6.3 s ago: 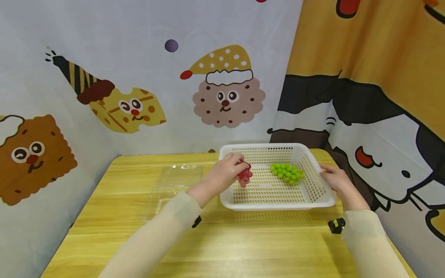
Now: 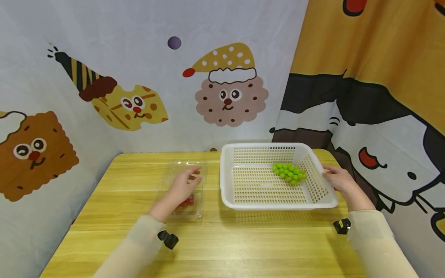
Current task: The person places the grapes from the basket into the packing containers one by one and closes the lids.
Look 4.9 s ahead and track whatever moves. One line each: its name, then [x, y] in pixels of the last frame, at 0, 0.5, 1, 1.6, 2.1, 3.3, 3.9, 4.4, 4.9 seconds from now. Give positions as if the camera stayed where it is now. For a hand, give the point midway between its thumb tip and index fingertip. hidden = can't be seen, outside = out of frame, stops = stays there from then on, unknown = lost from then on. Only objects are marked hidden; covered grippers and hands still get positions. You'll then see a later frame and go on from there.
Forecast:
left hand: [203, 172] [216, 170] [223, 173] stops
right hand: [324, 169] [324, 168] [316, 153] [287, 154] [281, 158] [286, 168] stops

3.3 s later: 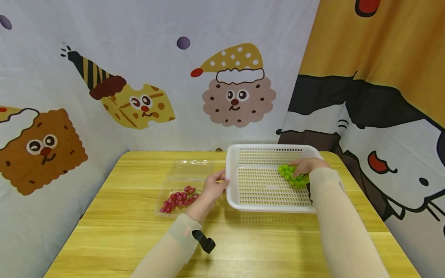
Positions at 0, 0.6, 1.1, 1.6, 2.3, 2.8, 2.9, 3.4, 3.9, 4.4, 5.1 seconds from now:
bunch of green grapes: [293, 176] [293, 176] [293, 176] [294, 174] [291, 168] [287, 168] [285, 168] [281, 170] [271, 168] [251, 167] [223, 164]
left hand: [229, 175] [229, 175] [229, 175] [229, 175] [229, 175] [229, 176] [229, 176] [209, 171] [166, 176] [159, 191] [161, 194]
right hand: [293, 170] [291, 171] [292, 170] [293, 168] [292, 160] [286, 161] [285, 161] [281, 162] [272, 159] [252, 159] [221, 156]

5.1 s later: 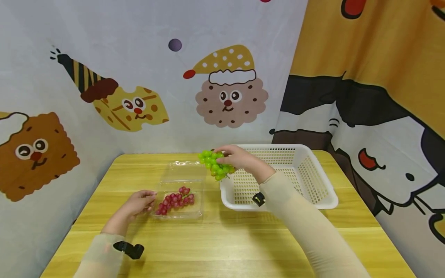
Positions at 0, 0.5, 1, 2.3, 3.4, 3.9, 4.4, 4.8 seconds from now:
bunch of green grapes: [216, 164] [192, 173] [179, 190] [175, 207] [175, 209] [173, 207] stops
right hand: [215, 157] [191, 166] [176, 183] [179, 210] [176, 211] [177, 198] [193, 186] [197, 191]

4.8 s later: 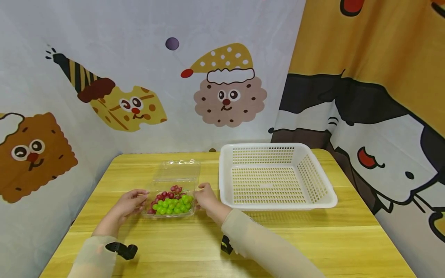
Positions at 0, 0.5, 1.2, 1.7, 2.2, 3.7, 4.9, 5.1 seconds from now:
left hand: [147, 195] [147, 192] [152, 175] [148, 171] [146, 180] [147, 190] stops
right hand: [196, 191] [195, 194] [195, 194] [195, 195] [195, 194] [187, 214] [193, 202] [194, 195]

